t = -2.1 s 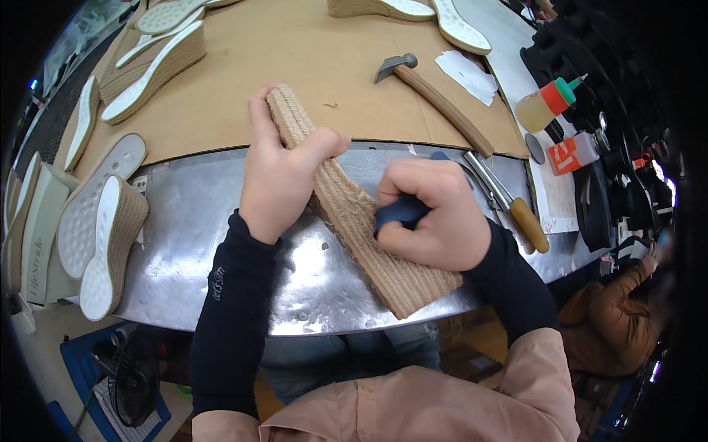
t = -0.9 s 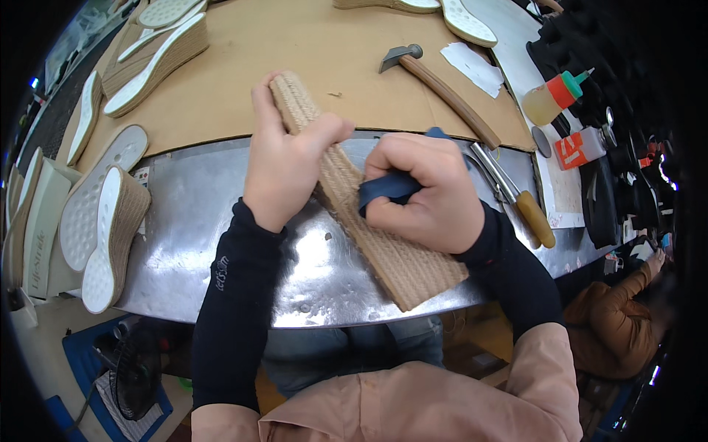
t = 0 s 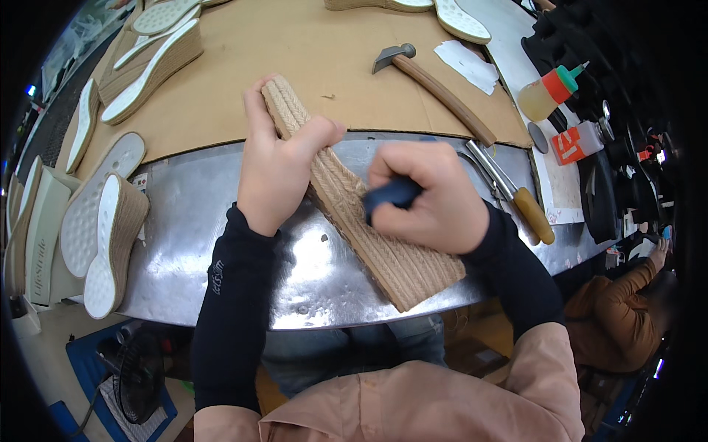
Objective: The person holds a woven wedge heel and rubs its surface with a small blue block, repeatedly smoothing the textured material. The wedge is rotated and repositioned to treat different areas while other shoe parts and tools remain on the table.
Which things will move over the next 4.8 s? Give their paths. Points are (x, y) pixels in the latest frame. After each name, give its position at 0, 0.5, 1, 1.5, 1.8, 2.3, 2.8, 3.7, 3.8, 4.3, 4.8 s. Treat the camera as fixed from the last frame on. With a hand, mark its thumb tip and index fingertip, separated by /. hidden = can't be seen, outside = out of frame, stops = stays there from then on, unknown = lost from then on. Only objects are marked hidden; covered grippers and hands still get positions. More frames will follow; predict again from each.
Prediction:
blue cloth: (391, 194) (379, 188) (383, 189) (406, 202) (402, 199) (416, 201) (422, 170) (389, 199) (415, 210) (411, 198) (405, 202)
right hand: (382, 201)/(394, 191) (381, 200)/(392, 187) (380, 198)/(393, 186) (385, 208)/(393, 194) (384, 208)/(396, 195) (405, 213)/(411, 199) (404, 175)/(407, 141) (388, 211)/(407, 193) (392, 216)/(407, 197) (407, 207)/(419, 194) (393, 208)/(395, 198)

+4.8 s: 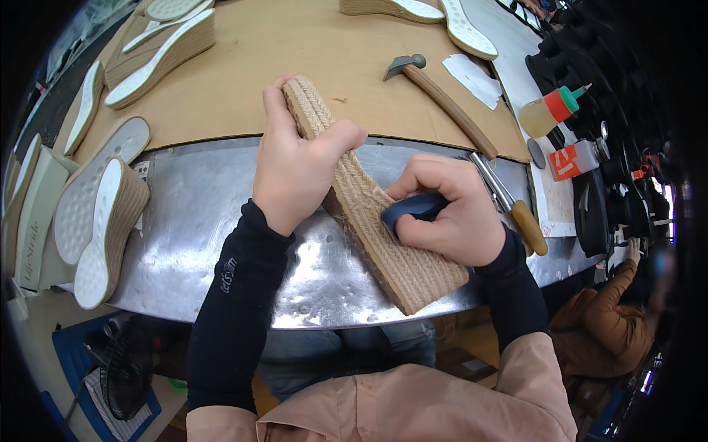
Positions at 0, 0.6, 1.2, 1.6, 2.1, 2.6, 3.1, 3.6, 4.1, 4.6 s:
woven jute wedge sole: (364, 211) (364, 214) (361, 215) (362, 212) (364, 206) (366, 212) (366, 212) (366, 212) (351, 203) (346, 193)
blue cloth: (413, 208) (408, 183) (415, 205) (416, 205) (462, 193) (404, 144) (434, 115) (534, 184) (599, 172) (597, 167)
left hand: (348, 126)/(302, 87) (349, 127)/(305, 88) (348, 128)/(302, 88) (353, 127)/(303, 89) (349, 126)/(299, 75) (412, 179)/(395, 122) (367, 151)/(390, 124) (344, 133)/(344, 93) (341, 122)/(299, 85) (332, 105)/(288, 76)
right hand: (401, 212)/(404, 203) (394, 184)/(405, 187) (398, 211)/(410, 203) (399, 210)/(414, 202) (435, 199)/(443, 190) (436, 139)/(446, 119) (472, 107)/(466, 77) (552, 124)/(543, 119) (609, 147)/(607, 145) (601, 141)/(596, 144)

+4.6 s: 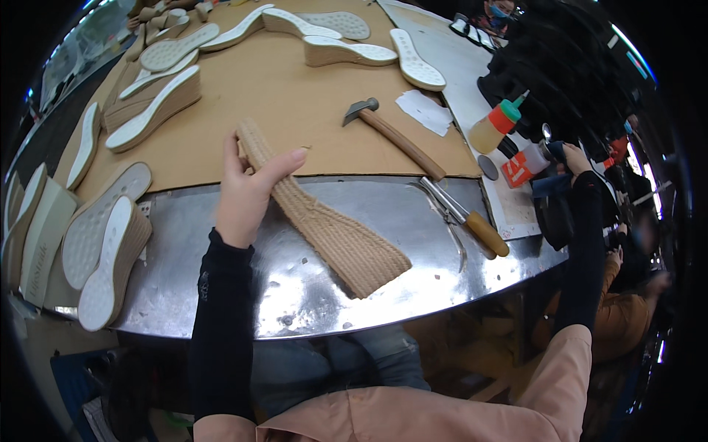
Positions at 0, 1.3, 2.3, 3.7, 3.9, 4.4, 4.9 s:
woven jute wedge sole: (313, 221) (309, 219) (320, 224) (327, 231) stops
blue cloth: (555, 166) (372, 235) (370, 233) (363, 221) (358, 227) (356, 229) (373, 213)
left hand: (296, 153)/(263, 131) (300, 154)/(256, 120) (307, 158)/(267, 131) (312, 157)/(279, 144) (312, 159)/(281, 145) (313, 159)/(280, 143) (294, 162)/(265, 128)
right hand: (556, 140)/(552, 144) (361, 225)/(366, 218) (360, 225)/(365, 215) (354, 209)/(364, 207) (351, 217)/(356, 209) (354, 220)/(352, 215) (358, 207)/(353, 202)

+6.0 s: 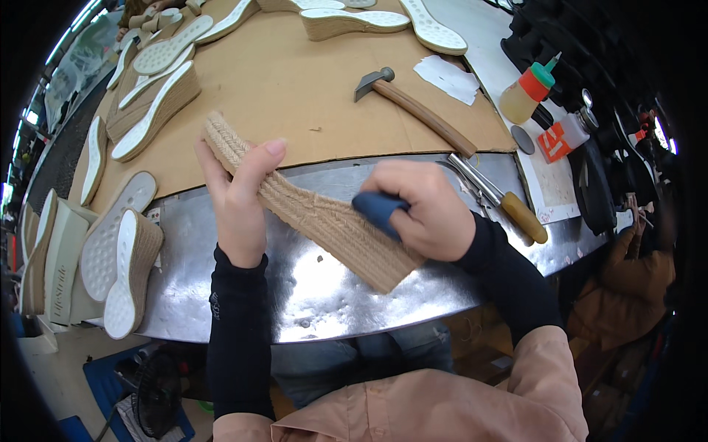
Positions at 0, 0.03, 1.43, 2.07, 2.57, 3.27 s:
woven jute wedge sole: (313, 217) (313, 217) (341, 236) (342, 236) (343, 236) (335, 241)
blue cloth: (379, 210) (383, 198) (412, 183) (404, 181) (405, 181) (410, 177)
left hand: (270, 147)/(232, 117) (266, 145)/(226, 115) (327, 150)/(300, 124) (318, 151)/(287, 117) (317, 151)/(287, 117) (312, 145)/(300, 138)
right hand: (366, 207)/(369, 199) (370, 194)/(374, 190) (400, 175)/(394, 162) (395, 173)/(390, 163) (395, 172)/(389, 164) (401, 164)/(395, 160)

